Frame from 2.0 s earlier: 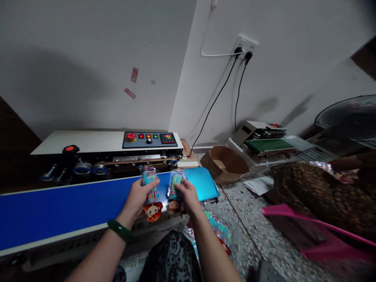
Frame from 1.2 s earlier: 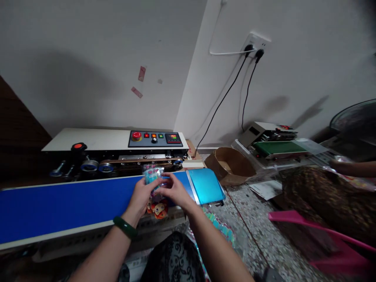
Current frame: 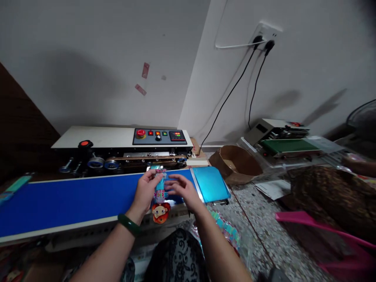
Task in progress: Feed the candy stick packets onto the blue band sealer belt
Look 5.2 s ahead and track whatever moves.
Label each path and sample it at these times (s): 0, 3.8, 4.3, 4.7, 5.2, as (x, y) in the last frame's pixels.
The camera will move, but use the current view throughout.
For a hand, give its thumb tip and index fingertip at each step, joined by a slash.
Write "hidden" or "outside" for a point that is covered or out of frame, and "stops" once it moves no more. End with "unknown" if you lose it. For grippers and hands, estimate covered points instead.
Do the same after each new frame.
bunch of candy stick packets: hidden (229, 234) (242, 236) (256, 238) (200, 202)
right hand: (173, 182)/(171, 177) (223, 228)/(228, 232) unknown

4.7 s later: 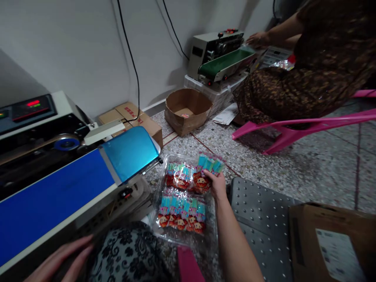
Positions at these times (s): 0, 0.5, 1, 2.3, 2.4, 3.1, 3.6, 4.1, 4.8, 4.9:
bunch of candy stick packets: (207, 172) (43, 217) outside outside outside outside outside outside outside outside
candy stick packet: hidden hidden hidden hidden hidden hidden (45, 210) outside outside outside
right hand: (203, 171)/(207, 168) (45, 232)/(68, 183) outside/(21, 188) outside outside outside (32, 207)/(50, 191) unknown

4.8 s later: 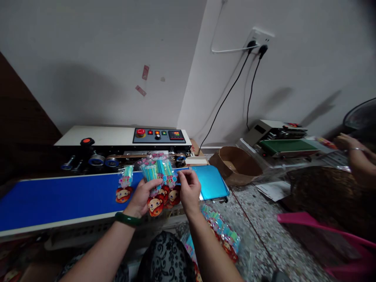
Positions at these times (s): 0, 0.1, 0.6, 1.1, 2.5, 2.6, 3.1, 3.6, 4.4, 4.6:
bunch of candy stick packets: (159, 183) (159, 183) (160, 183) (158, 184) (162, 181) (162, 181) (161, 184) (153, 180) stops
candy stick packet: hidden hidden hidden (177, 178) (107, 184) (107, 184) (107, 184) hidden hidden hidden
candy stick packet: hidden hidden hidden hidden hidden hidden (182, 174) (191, 180) (141, 183) (125, 184)
left hand: (164, 179)/(164, 172) (164, 181)/(164, 173) (165, 181)/(167, 173) (164, 179)/(163, 170) (166, 178)/(165, 170) (166, 178)/(164, 169) (169, 179)/(166, 170) (160, 174)/(156, 167) (163, 176)/(161, 170) (162, 176)/(160, 171)
right hand: (179, 173)/(178, 175) (176, 174)/(178, 174) (180, 173)/(181, 176) (179, 173)/(183, 169) (175, 173)/(178, 168) (179, 172)/(180, 169) (180, 172)/(179, 168) (196, 168)/(195, 168) (168, 176)/(171, 172) (177, 173)/(176, 170)

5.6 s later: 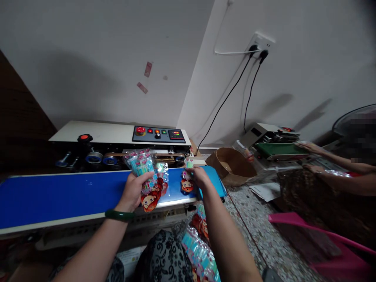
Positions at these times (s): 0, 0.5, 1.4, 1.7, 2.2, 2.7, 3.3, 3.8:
bunch of candy stick packets: (145, 179) (150, 181) (157, 184) (156, 185) (156, 185) (163, 186) (168, 186) (162, 185)
candy stick packet: (188, 175) (154, 178) (38, 188) hidden hidden hidden hidden hidden
candy stick packet: hidden (165, 174) (142, 178) (134, 179) (134, 179) (134, 179) hidden hidden
candy stick packet: hidden hidden hidden (181, 179) (174, 177) (126, 181) (126, 181) hidden
left hand: (154, 172)/(152, 168) (159, 174)/(158, 168) (163, 176)/(162, 169) (164, 177)/(161, 171) (163, 176)/(159, 170) (166, 175)/(164, 167) (167, 173)/(167, 169) (167, 177)/(165, 172)
right hand: (184, 169)/(186, 169) (165, 175)/(164, 169) (173, 173)/(172, 169) (182, 173)/(182, 171) (177, 168)/(179, 166) (174, 175)/(167, 174) (172, 184)/(175, 174) (179, 177)/(181, 176)

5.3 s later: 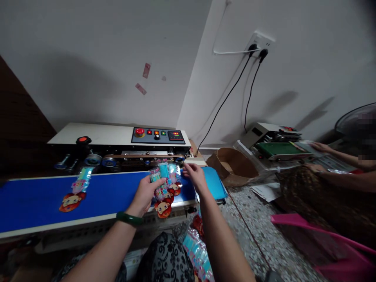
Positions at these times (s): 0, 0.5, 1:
candy stick packet: (175, 179) (126, 183) (126, 183)
left hand: (167, 178)/(165, 173) (161, 172)/(162, 174) (163, 175)/(165, 174)
right hand: (181, 167)/(182, 167) (189, 172)/(191, 172) (168, 184)/(168, 181)

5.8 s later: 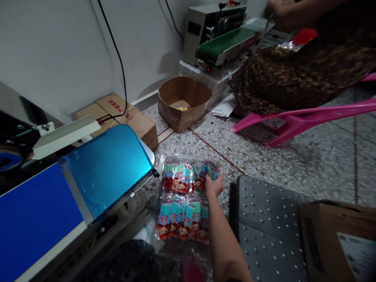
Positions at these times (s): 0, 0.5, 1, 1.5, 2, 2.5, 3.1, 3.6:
bunch of candy stick packets: (209, 172) (222, 172) (216, 196) hidden hidden hidden hidden hidden
candy stick packet: hidden hidden hidden hidden hidden hidden (84, 179) (69, 190)
right hand: (207, 174)/(217, 174) (221, 171)/(232, 173) (215, 199)/(213, 180) unknown

